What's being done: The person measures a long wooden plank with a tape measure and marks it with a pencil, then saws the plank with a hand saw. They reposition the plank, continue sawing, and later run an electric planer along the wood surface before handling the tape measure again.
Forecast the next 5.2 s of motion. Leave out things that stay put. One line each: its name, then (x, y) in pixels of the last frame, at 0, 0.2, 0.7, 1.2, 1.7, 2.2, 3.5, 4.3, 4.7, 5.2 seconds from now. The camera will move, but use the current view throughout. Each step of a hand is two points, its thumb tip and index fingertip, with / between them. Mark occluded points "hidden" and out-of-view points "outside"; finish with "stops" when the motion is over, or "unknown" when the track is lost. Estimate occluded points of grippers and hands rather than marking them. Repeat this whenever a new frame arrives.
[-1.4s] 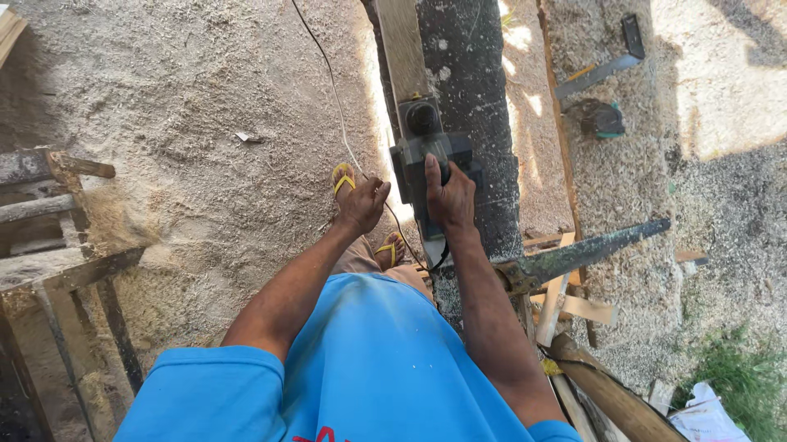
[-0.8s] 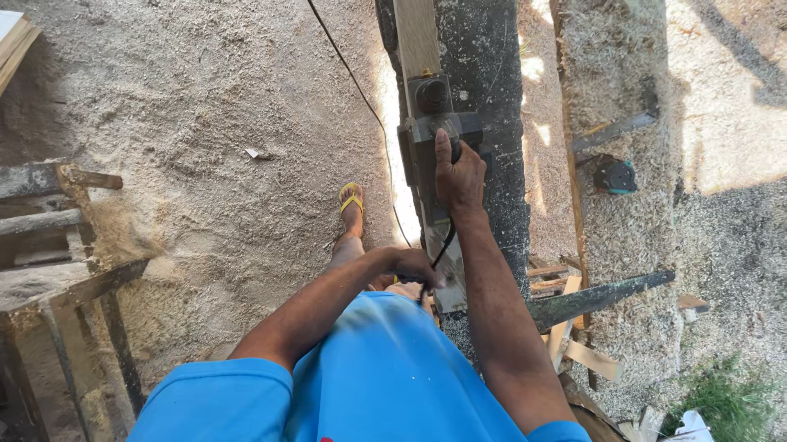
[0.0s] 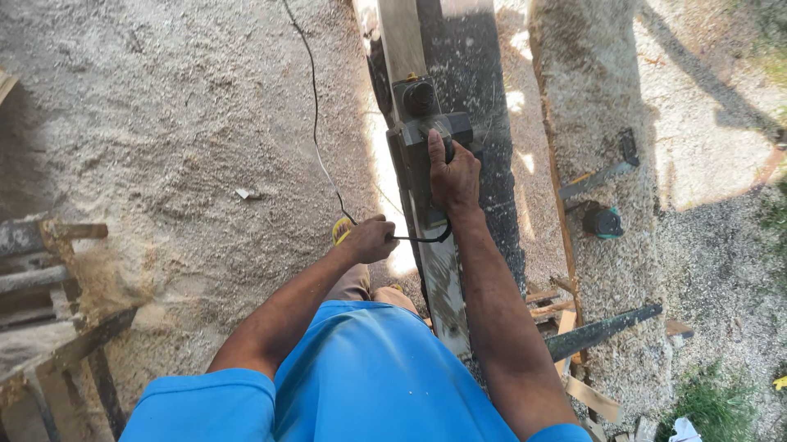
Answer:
dark electric planer: (429, 141) (423, 108) (414, 49) outside outside outside (430, 193) (411, 48) outside outside
black power cord: (357, 225) (346, 182) (336, 127) (360, 73) outside outside (301, 194) (298, 55) outside outside
left hand: (405, 241)/(395, 238) (394, 206)/(385, 205) (391, 158)/(381, 157) (383, 101)/(374, 103) (369, 18)/(357, 23) (340, 10)/(327, 13) (296, 195)/(304, 186) (301, 72)/(307, 65) (296, 26)/(302, 20) outside
right hand: (428, 125)/(431, 152) (422, 83)/(425, 118) (412, 8)/(417, 52) outside outside outside (435, 190)/(440, 207) (413, 1)/(419, 38) outside outside

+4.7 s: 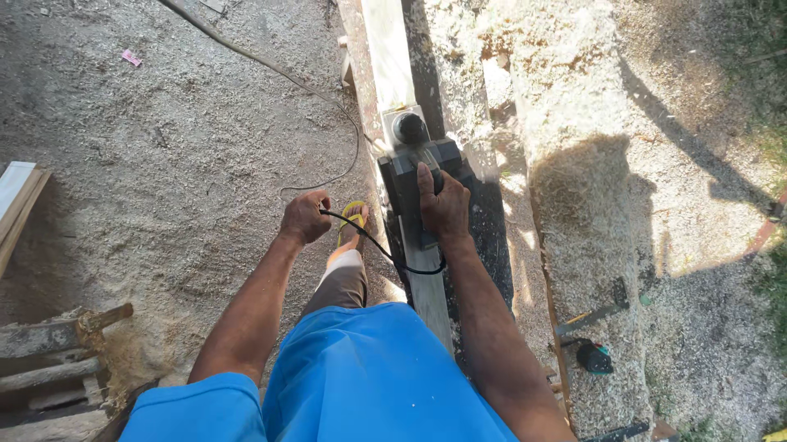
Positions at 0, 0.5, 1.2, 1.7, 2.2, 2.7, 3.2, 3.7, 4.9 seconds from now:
dark electric planer: (419, 174) (411, 103) outside (477, 153) (530, 252) (529, 256) (529, 256) (529, 256) hidden
black power cord: (323, 211) (309, 171) (313, 141) (362, 210) (397, 227) (405, 263) (411, 284) (411, 284) hidden
black, teal and orange tape measure: (595, 357) (595, 357) (595, 357) (595, 357) (595, 357) (595, 357) (588, 355) (597, 402) outside
metal try square: (603, 311) (603, 311) (603, 311) (603, 311) (603, 311) (603, 311) (603, 311) (599, 319) outside
left hand: (324, 211)/(329, 204) (313, 184)/(317, 175) (333, 158)/(328, 149) (364, 216)/(369, 212) (383, 246)/(389, 231) (403, 279)/(401, 266) (509, 352)/(501, 342) (576, 346)/(561, 344) outside
right hand: (421, 165)/(425, 184) (406, 76)/(409, 100) outside (509, 130)/(494, 147) (588, 286)/(577, 284) (577, 313)/(600, 311) (576, 354)/(611, 357) (629, 413)/(600, 394) outside

